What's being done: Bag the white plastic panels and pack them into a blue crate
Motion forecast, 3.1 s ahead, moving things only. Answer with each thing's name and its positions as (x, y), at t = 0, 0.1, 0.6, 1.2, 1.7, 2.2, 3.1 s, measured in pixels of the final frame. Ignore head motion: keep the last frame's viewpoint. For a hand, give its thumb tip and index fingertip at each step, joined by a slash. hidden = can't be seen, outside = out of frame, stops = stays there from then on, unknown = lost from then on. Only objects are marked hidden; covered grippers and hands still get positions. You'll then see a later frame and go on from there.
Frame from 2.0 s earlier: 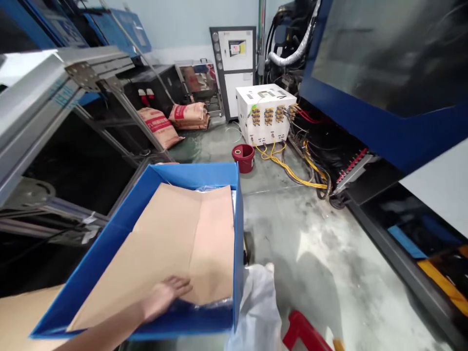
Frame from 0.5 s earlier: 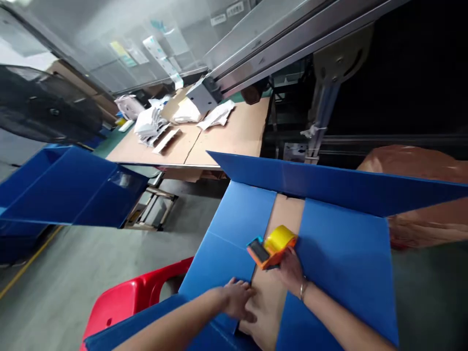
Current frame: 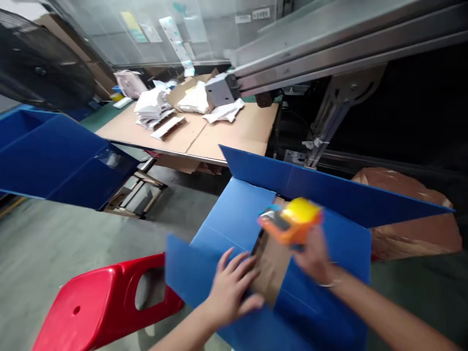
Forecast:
blue plastic crate with flaps: (278, 263) (285, 262) (269, 267) (254, 255) stops
orange and teal tape dispenser: (291, 222) (294, 228) (310, 258) (207, 228) (211, 231) (214, 231) (239, 241)
left hand: (256, 308)/(260, 280) (275, 274)/(271, 248) (208, 247)/(203, 232) (191, 219)/(200, 215) (195, 219)/(199, 222) (186, 212)/(187, 216) (203, 213)/(201, 213)

